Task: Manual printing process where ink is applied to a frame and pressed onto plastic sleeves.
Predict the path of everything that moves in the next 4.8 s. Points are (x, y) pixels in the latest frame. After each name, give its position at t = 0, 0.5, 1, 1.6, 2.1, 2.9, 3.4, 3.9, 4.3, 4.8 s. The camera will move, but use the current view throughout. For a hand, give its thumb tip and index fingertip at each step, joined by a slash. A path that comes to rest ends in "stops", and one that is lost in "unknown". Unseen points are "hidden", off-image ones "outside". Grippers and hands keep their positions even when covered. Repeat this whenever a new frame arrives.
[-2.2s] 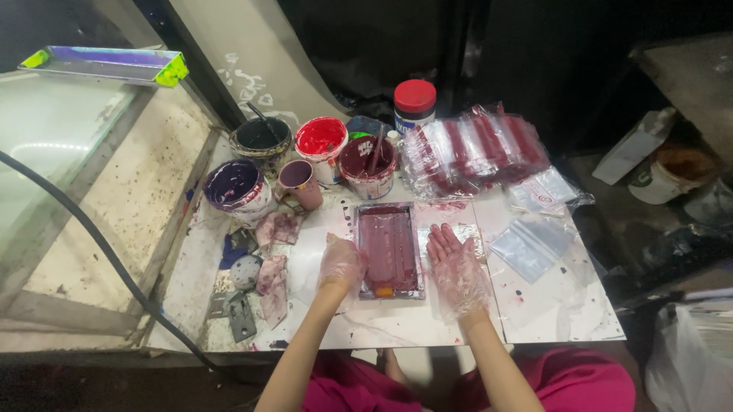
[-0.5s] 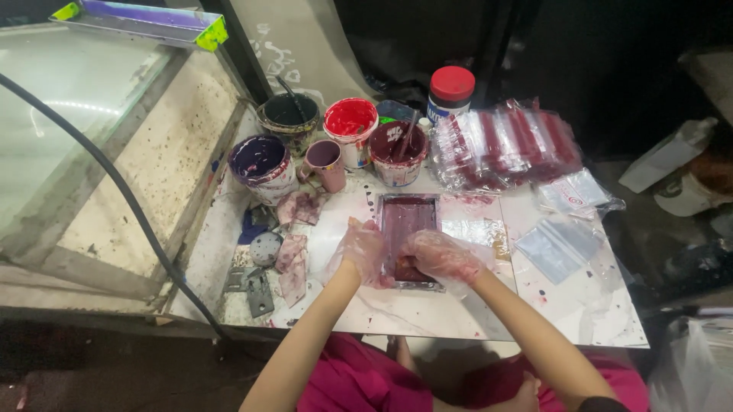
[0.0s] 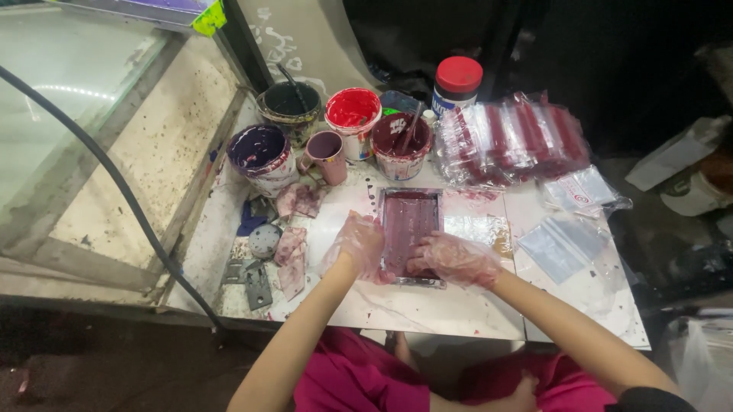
small orange squeegee: (417, 268) (428, 257) (414, 213) (409, 208) (409, 224) (407, 251) (404, 203) (412, 265) (418, 205) (412, 227)
left hand: (377, 251)/(378, 233) (382, 250)/(379, 242) (376, 251)/(374, 247) (376, 252)/(370, 239) (377, 248)/(374, 236) (384, 246)/(373, 243) (388, 254)/(378, 236) (396, 286)/(377, 243) (390, 278)/(377, 241) (384, 272)/(377, 240)
right hand: (437, 267)/(420, 267) (429, 249)/(423, 259) (410, 216)/(409, 216) (412, 216)/(407, 211) (416, 228)/(412, 230) (414, 244)/(410, 254) (405, 208)/(402, 207) (404, 257)/(396, 263) (416, 210)/(419, 211) (414, 221)/(409, 226)

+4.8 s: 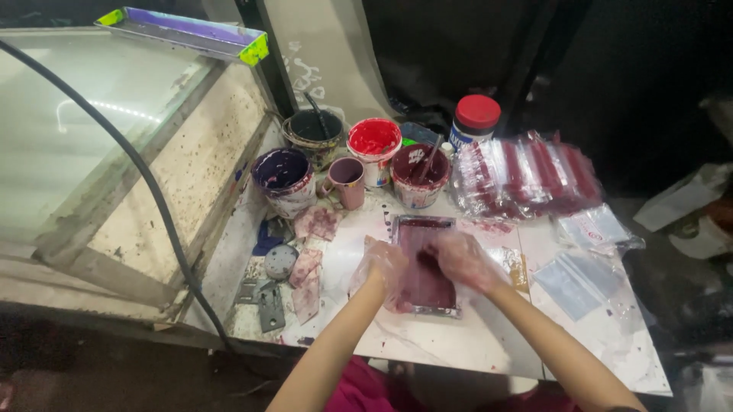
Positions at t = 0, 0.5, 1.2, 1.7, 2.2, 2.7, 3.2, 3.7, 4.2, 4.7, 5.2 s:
small orange squeegee: (428, 254) (427, 296) (440, 298) (427, 246) (426, 230) (431, 296) (428, 276) (428, 302) stops
left hand: (401, 298)/(393, 265) (413, 315)/(399, 256) (414, 313)/(393, 268) (409, 314)/(392, 266) (412, 314)/(394, 264) (413, 314)/(396, 262) (431, 291)/(403, 262) (421, 270)/(397, 273) (407, 280)/(397, 289) (407, 267)/(397, 284) (401, 280)/(394, 287)
right hand: (430, 248)/(425, 253) (442, 297)/(432, 291) (446, 292)/(443, 307) (427, 250)/(434, 253) (428, 229)/(432, 232) (418, 295)/(428, 306) (435, 273)/(437, 286) (448, 274)/(444, 272) (518, 250)/(493, 242) (526, 252)/(497, 243) (529, 253)/(498, 243)

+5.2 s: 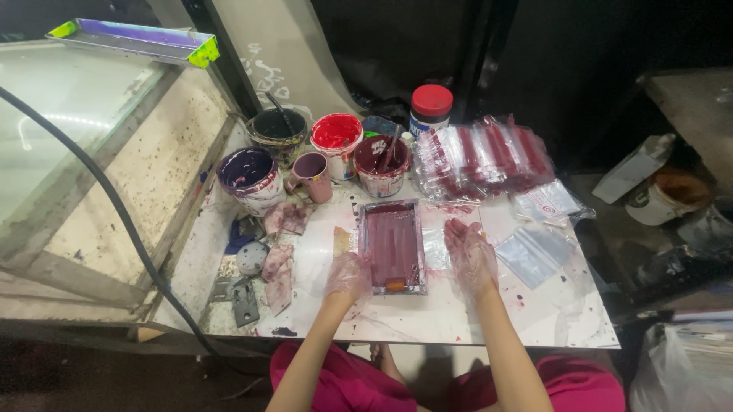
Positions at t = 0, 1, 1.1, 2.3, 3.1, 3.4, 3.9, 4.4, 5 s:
small ink-covered screen printing frame: (392, 246) (320, 248) (340, 244) (424, 249) stops
small orange squeegee: (394, 284) (319, 296) (338, 295) (431, 289) (435, 290) (432, 282) (418, 268) (446, 282) (429, 230)
left hand: (371, 266)/(365, 274) (309, 272)/(308, 272) (326, 271)/(326, 270) (405, 258)/(398, 274) (426, 284)/(409, 233) (415, 300)/(405, 241) (412, 300)/(406, 234) (417, 295)/(405, 236) (420, 285)/(410, 235)
right hand: (481, 229)/(455, 223) (483, 226)/(454, 221) (490, 230)/(456, 222) (475, 246)/(457, 262) (429, 307)/(432, 290) (434, 277)/(431, 278) (423, 262)/(413, 267) (457, 272)/(451, 273) (426, 229)/(424, 228)

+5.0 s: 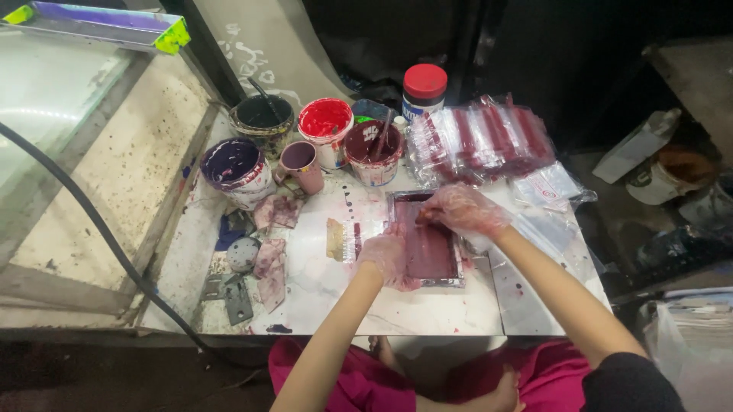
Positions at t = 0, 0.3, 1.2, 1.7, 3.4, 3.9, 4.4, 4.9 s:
small orange squeegee: (426, 217) (423, 219) (425, 228) (425, 215) (429, 205) (437, 270) (431, 232) (433, 211)
left hand: (418, 279)/(406, 227) (418, 273)/(410, 226) (413, 260)/(412, 228) (414, 264)/(414, 229) (401, 266)/(404, 257) (417, 268)/(406, 248) (423, 293)/(406, 230) (424, 288)/(409, 231)
right hand: (423, 219)/(421, 218) (426, 225)/(424, 224) (424, 220)/(427, 226) (428, 222)/(433, 229) (428, 207)/(425, 209) (443, 263)/(432, 259) (435, 234)/(423, 226) (435, 217)/(431, 220)

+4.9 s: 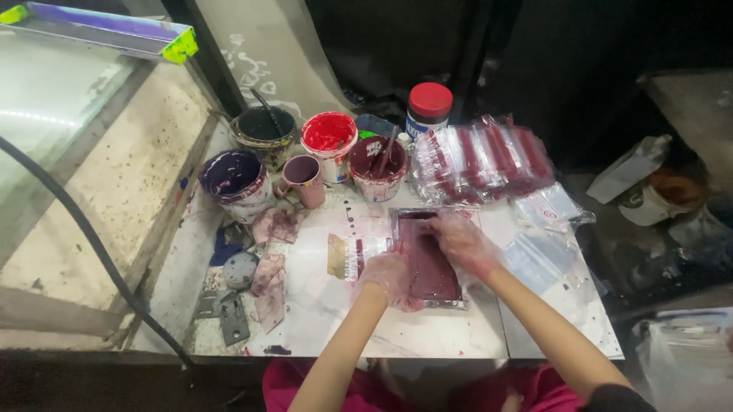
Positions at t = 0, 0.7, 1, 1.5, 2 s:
small orange squeegee: (431, 228) (433, 277) (427, 229) (433, 273) (431, 270)
left hand: (425, 308)/(410, 249) (421, 300)/(409, 251) (418, 297)/(408, 251) (412, 294)/(409, 255) (409, 287)/(413, 259)
right hand: (434, 234)/(430, 237) (434, 271)/(430, 280) (435, 229)/(426, 229) (443, 271)/(432, 272) (435, 270)/(428, 266)

